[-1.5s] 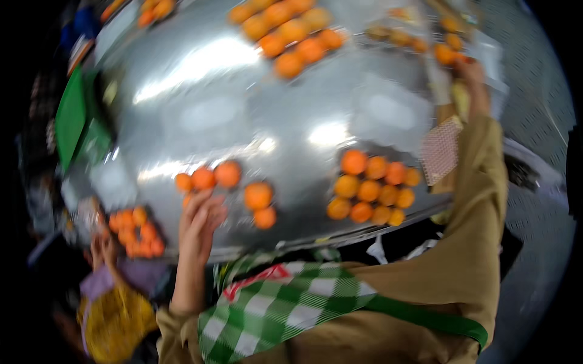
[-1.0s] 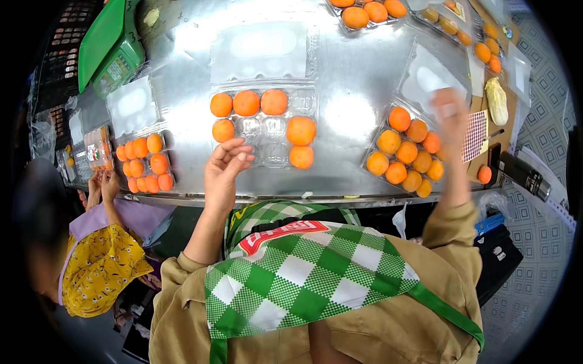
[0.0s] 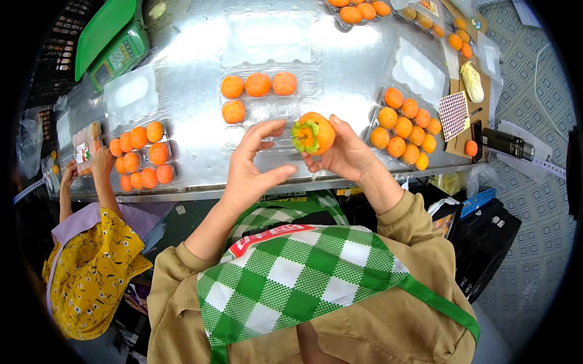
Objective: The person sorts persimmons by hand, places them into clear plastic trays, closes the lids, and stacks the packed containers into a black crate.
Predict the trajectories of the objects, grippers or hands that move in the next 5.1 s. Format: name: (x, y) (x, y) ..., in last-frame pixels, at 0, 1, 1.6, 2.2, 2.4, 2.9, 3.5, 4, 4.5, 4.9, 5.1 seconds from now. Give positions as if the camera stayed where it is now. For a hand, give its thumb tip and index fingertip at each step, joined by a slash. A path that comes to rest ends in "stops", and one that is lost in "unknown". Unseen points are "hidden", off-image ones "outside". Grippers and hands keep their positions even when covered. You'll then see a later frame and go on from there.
large orange persimmon: (313, 134) (292, 148) (311, 142) (300, 140) (301, 142) (304, 144) (314, 150) (312, 137) (317, 150) stops
left hand: (293, 169)/(281, 124) (260, 129)/(304, 140) (305, 151)/(311, 135) (305, 157)/(295, 129) (303, 156)/(293, 128) (308, 152)/(309, 133) (293, 130)/(310, 132) (308, 139)/(305, 128) (306, 143)/(308, 133) (296, 134)/(319, 134) (298, 133)/(322, 134)
right hand: (333, 113)/(300, 127) (297, 173)/(291, 118) (325, 164)/(303, 114) (308, 133)/(303, 115) (322, 122)/(313, 109) (301, 165)/(299, 120) (313, 171)/(305, 122) (308, 111)/(313, 93) (331, 108)/(328, 101) (334, 172)/(315, 121) (329, 174)/(314, 125)

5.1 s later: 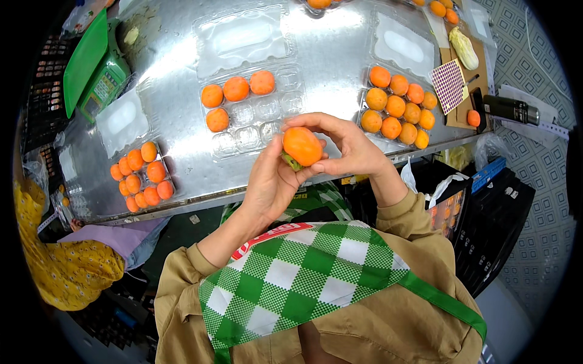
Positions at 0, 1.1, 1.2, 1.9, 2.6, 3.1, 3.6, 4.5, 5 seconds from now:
large orange persimmon: (302, 147) (305, 138) (311, 135) (420, 95) (423, 81) (421, 90) (411, 111) (467, 42) (466, 24)
left hand: (276, 132)/(305, 128) (286, 130)/(312, 131) (288, 127)/(316, 131) (272, 116)/(294, 120) (268, 97)/(290, 104) (284, 100)/(303, 108) (314, 115)/(325, 119) (333, 100)/(338, 101) (280, 90)/(289, 92)
right hand: (314, 169)/(291, 121) (313, 159)/(296, 115) (317, 155)/(302, 111) (418, 112)/(406, 76) (410, 96)/(411, 70) (407, 108)/(413, 79) (394, 128)/(408, 98) (447, 50)/(458, 40) (456, 30)/(464, 24)

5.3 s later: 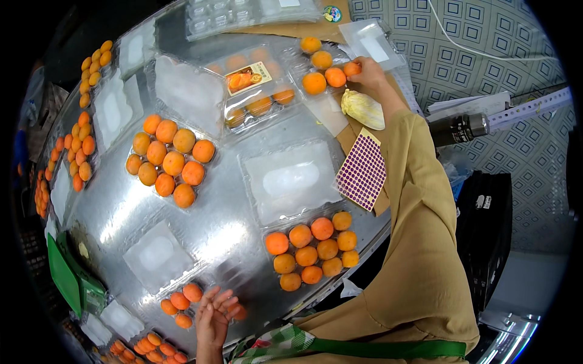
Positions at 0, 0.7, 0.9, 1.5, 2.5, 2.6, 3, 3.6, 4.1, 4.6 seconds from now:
small orange persimmon: (238, 311) (238, 311) (238, 311) (238, 311) (236, 338) (233, 344) (227, 350) (223, 347) (200, 333) (198, 326)
left hand: (207, 303)/(216, 289) (206, 310)/(214, 294) (203, 315)/(211, 297) (188, 339)/(194, 331) (243, 355)/(213, 343) (245, 353)/(216, 344) (231, 358)/(221, 340) (204, 340)/(228, 336) (195, 344)/(203, 336) (188, 342)/(193, 333)
right hand: (348, 79)/(354, 63) (363, 73)/(373, 63) (369, 86)/(374, 84) (258, 306)/(245, 296) (235, 334)/(228, 332) (232, 335)/(228, 333) (239, 355)/(226, 337) (231, 353)/(213, 345) (209, 332)/(194, 329) (204, 327)/(194, 321)

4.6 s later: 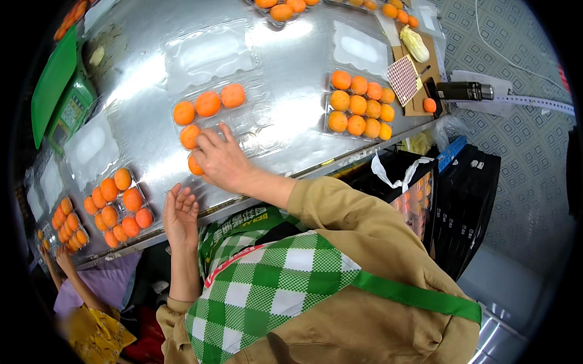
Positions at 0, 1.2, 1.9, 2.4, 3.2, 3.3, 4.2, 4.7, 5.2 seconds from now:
full clear persimmon tray with labeled lid: (362, 106) (362, 106) (362, 107) (360, 110) (326, 96) (327, 93) (336, 94) stops
left hand: (168, 193)/(178, 185) (295, 83)/(291, 69) (332, 60)/(329, 53) (319, 99)/(342, 87) (282, 88)/(281, 89) (278, 85)/(277, 88) (294, 91)/(291, 94) (317, 118)/(315, 122) (319, 117)/(320, 121)
right hand: (204, 168)/(198, 153) (381, 65)/(388, 61) (398, 86)/(400, 83) (396, 118)/(395, 104) (360, 112)/(360, 118) (357, 108)/(359, 117) (371, 112)/(372, 123) (354, 128)/(353, 131) (353, 126)/(353, 129)

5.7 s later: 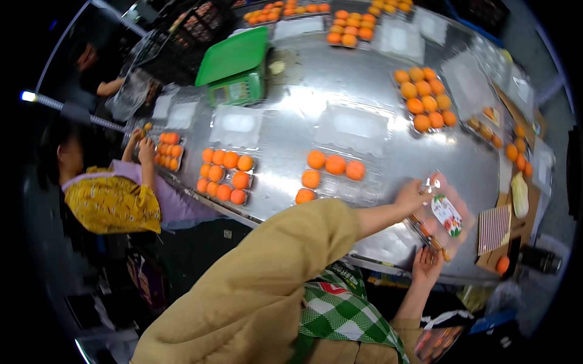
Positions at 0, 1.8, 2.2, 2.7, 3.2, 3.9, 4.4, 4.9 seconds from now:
full clear persimmon tray with labeled lid: (440, 217) (288, 163) (312, 154) (452, 176) (471, 182) (474, 170) stops
partly filled clear persimmon tray: (341, 185) (343, 188) (344, 190) (340, 193) (340, 193) (325, 187) (307, 176) (303, 179)
full clear persimmon tray with open lid: (424, 98) (424, 98) (424, 98) (424, 98) (424, 98) (424, 100) (419, 112) (391, 186)
orange persimmon with green calyx: (429, 74) (429, 74) (429, 74) (429, 74) (429, 74) (429, 74) (421, 83) (376, 152)
orange persimmon with green calyx: (436, 86) (436, 86) (436, 86) (436, 86) (436, 86) (436, 86) (429, 96) (394, 161)
left hand: (434, 196)/(422, 185) (237, 170)/(262, 153) (259, 151)/(288, 141) (432, 148)/(445, 163) (439, 172)/(436, 167) (368, 197)/(366, 185) (354, 159)/(353, 149) (362, 152)/(362, 143)
right hand: (440, 251)/(435, 250) (381, 195)/(383, 189) (381, 200)/(381, 199) (480, 221)/(470, 199) (490, 221)/(486, 203) (429, 138)/(433, 138) (423, 153)/(437, 146) (415, 228)/(423, 203)

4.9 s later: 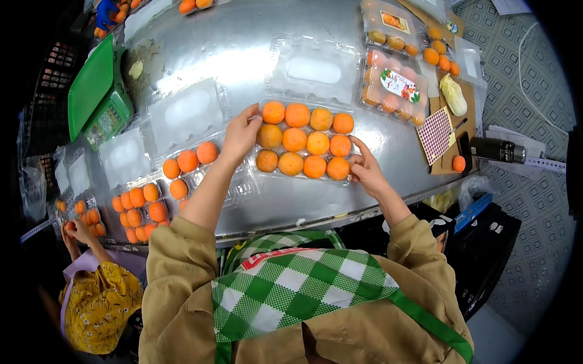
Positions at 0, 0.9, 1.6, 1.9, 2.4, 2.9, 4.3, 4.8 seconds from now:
full clear persimmon tray with open lid: (305, 141) (311, 168) stops
orange persimmon with green calyx: (273, 112) (280, 144) (278, 136) (262, 147) (266, 171) (273, 171) (277, 141) (279, 143)
orange persimmon with green calyx: (297, 115) (300, 146) (307, 141) (320, 160) (317, 186) (322, 184) (353, 158) (341, 161)
left hand: (258, 117)/(255, 105) (271, 142)/(287, 134) (275, 149)/(280, 124) (239, 146)/(272, 139) (253, 177)/(265, 146) (274, 188)/(267, 144) (274, 150)/(279, 128) (284, 152)/(275, 127)
right hand: (351, 169)/(349, 139) (303, 153)/(305, 134) (305, 149)/(309, 127) (339, 143)/(309, 148) (336, 174)/(307, 157) (321, 195)/(325, 153) (367, 153)/(349, 136) (349, 157)/(337, 141)

